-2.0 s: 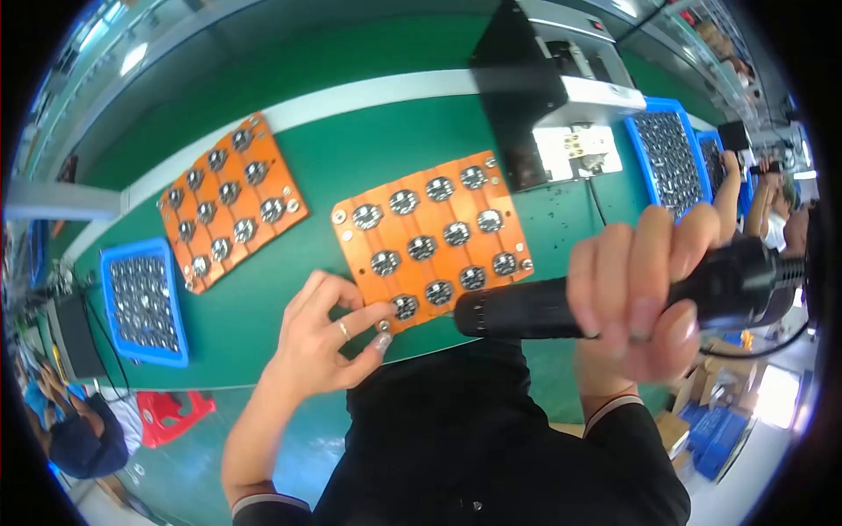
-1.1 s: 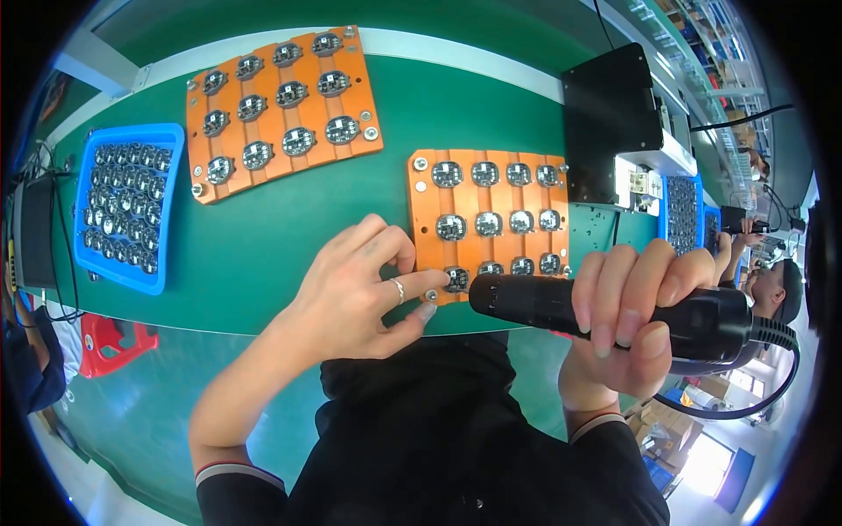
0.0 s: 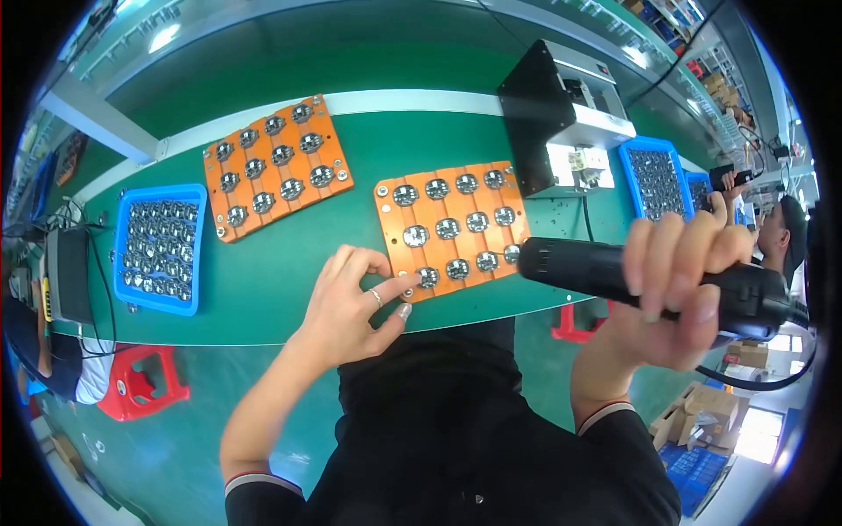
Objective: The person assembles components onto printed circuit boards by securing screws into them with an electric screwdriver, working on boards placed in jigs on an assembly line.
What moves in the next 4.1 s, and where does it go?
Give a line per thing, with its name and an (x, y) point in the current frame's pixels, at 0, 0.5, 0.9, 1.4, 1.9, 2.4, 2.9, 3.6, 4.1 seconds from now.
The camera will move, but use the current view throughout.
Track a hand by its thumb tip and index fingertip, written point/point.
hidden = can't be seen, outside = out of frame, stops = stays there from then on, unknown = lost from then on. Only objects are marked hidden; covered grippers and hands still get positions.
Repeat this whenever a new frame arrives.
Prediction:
black electric screwdriver: (658, 280) (574, 313) (548, 305) (554, 302) (580, 320) (591, 341) (585, 340) (573, 330) (579, 335)
orange jig with circuit boards: (454, 229) (454, 229) (454, 229) (435, 238) (371, 143) (350, 44) (342, 37) (307, 45) (307, 45)
orange jig with circuit boards: (275, 166) (275, 166) (275, 166) (275, 166) (275, 166) (275, 166) (275, 166) (270, 172) (364, 184)
left hand: (400, 309)/(415, 284) (379, 287)/(334, 230) (408, 283)/(350, 238) (368, 246)/(370, 235) (343, 175)/(359, 160) (348, 42)/(353, 47) (307, 47)/(346, 54) (199, 112)/(203, 145) (283, 112)/(286, 144)
right hand: (699, 299)/(724, 253) (542, 317)/(554, 293) (518, 320)/(529, 253) (530, 314)/(543, 308) (556, 324)/(568, 320) (566, 345)/(583, 331) (563, 345)/(579, 329) (549, 343)/(566, 319) (559, 344)/(575, 323)

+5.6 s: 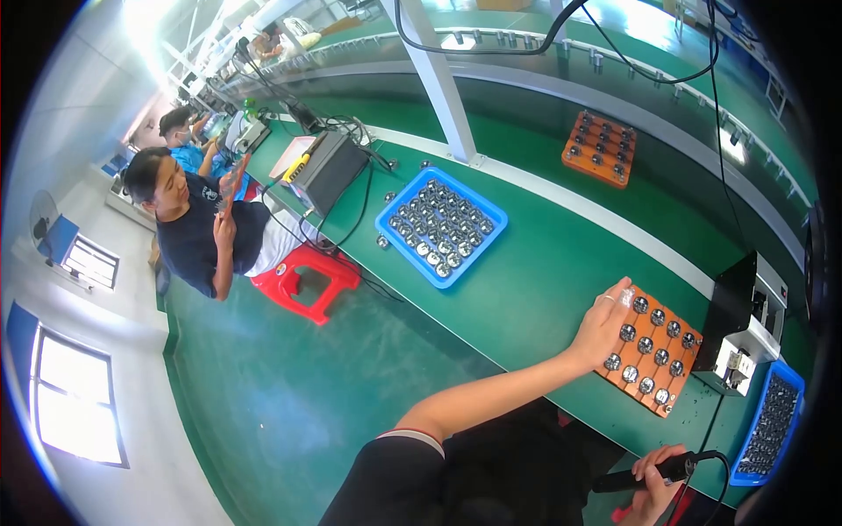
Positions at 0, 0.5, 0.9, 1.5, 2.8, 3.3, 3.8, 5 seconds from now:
black electric screwdriver: (647, 476) (643, 476) (656, 492) (654, 499) (725, 475) (743, 462) (755, 453) hidden
left hand: (623, 299)/(624, 282) (616, 299)/(624, 283) (614, 297)/(625, 285) (615, 286)/(626, 277) (658, 490)/(701, 433) (568, 328)/(571, 303) (574, 337)/(580, 309) (579, 350)/(581, 315)
right hand: (651, 469)/(665, 457) (649, 470)/(662, 459) (644, 487)/(666, 476) (652, 487)/(668, 480) (730, 494)/(747, 473) unknown

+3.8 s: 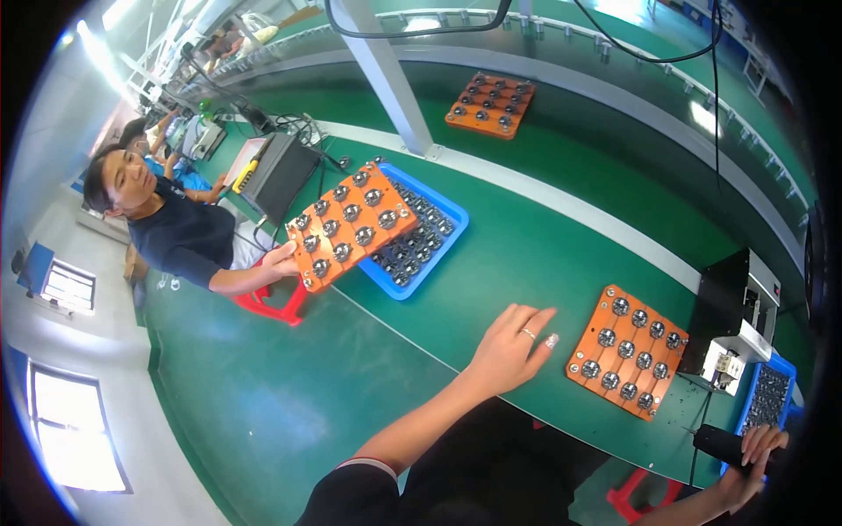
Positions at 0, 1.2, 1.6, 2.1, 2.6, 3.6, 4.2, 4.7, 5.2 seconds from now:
black electric screwdriver: (745, 452) hidden hidden hidden (745, 430) (710, 500) (711, 490) (713, 484) (708, 491)
orange jig with circuit boards: (349, 225) (349, 225) (349, 225) (349, 225) (349, 225) (349, 225) (349, 225) (384, 218) (390, 216)
left hand: (548, 340)/(553, 311) (554, 356)/(555, 317) (556, 358)/(558, 321) (553, 358)/(557, 322) (415, 327)/(416, 327) (330, 234)/(351, 238) (320, 244)/(344, 251) (338, 236)/(350, 236) (343, 237)/(351, 232)

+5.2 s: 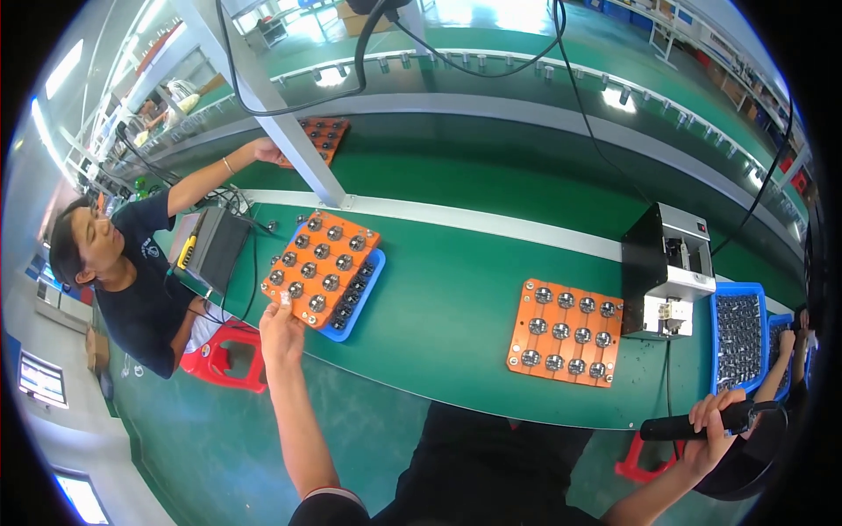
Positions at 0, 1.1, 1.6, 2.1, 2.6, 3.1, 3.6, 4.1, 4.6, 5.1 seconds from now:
black electric screwdriver: (700, 423) (699, 440) (710, 441) (731, 392) (733, 386) (736, 379) (754, 325) (751, 317) (745, 315) (751, 306)
orange jig with circuit boards: (567, 333) (567, 333) (567, 333) (571, 335) (560, 342) (554, 352) stops
orange jig with circuit boards: (320, 267) (418, 305) (419, 298) stops
left hand: (284, 294)/(290, 288) (382, 341)/(387, 338) (361, 340)/(352, 331) (590, 324)/(603, 303) (588, 336)/(601, 307) (582, 347)/(588, 332) (577, 344)/(585, 332) (580, 339)/(588, 331) stops
right hand: (713, 413)/(723, 406) (711, 433)/(721, 425) (715, 439)/(725, 431) (743, 408)/(751, 395) unknown

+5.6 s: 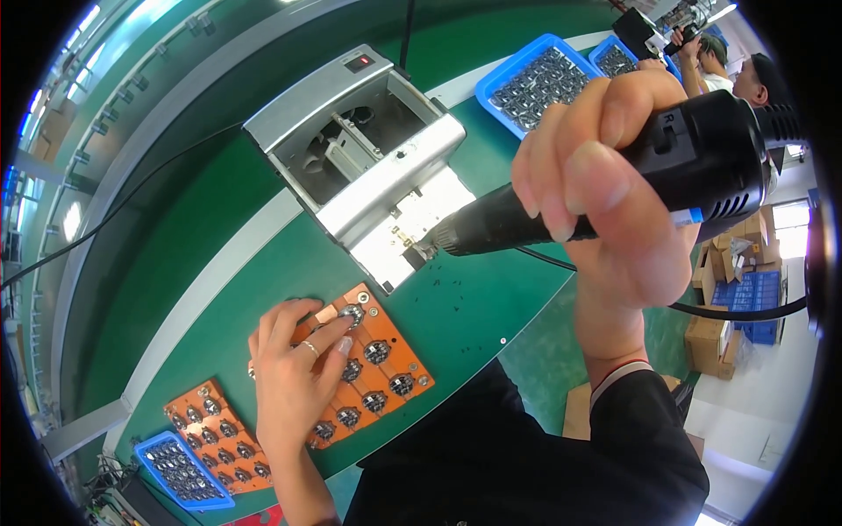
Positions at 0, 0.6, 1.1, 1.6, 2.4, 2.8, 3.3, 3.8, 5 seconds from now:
black electric screwdriver: (603, 185) (579, 192) (611, 185) (598, 185) (582, 202) (626, 203) (657, 174) (607, 139) (377, 340)
right hand: (582, 168)/(611, 118) (605, 115)/(613, 107) (629, 148)/(638, 110) (593, 154)/(610, 110) (648, 133)/(644, 137) (662, 184)/(664, 120) (577, 180)/(630, 113) (486, 170)/(544, 109) (385, 348)/(419, 294)

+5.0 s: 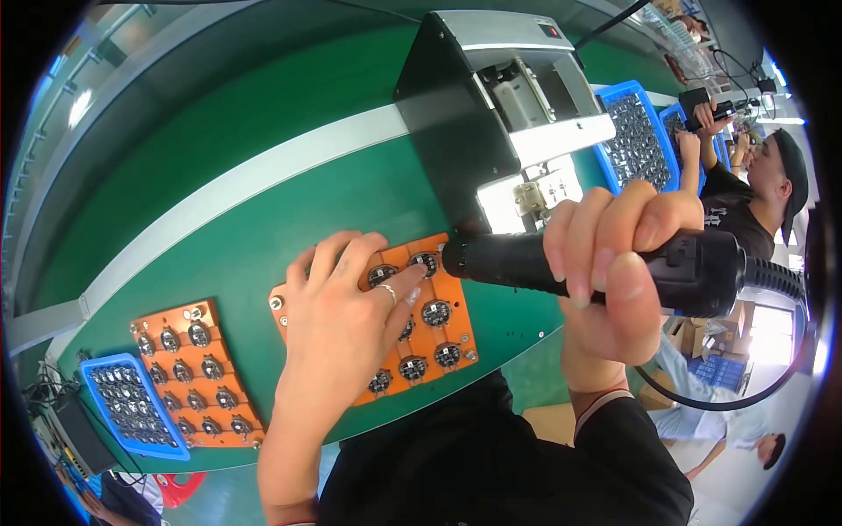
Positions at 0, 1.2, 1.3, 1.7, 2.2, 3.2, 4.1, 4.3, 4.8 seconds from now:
black electric screwdriver: (599, 266) (595, 274) (664, 293) (741, 251) (745, 240) (734, 231) (708, 228) (688, 249) (612, 278)
right hand: (635, 267)/(655, 232) (525, 294)/(598, 246) (682, 321)/(707, 268) (768, 249)/(771, 221) (748, 230)/(757, 203) (754, 208)/(761, 199) (715, 187)/(724, 177) (728, 216)/(731, 203) (641, 270)/(664, 226)

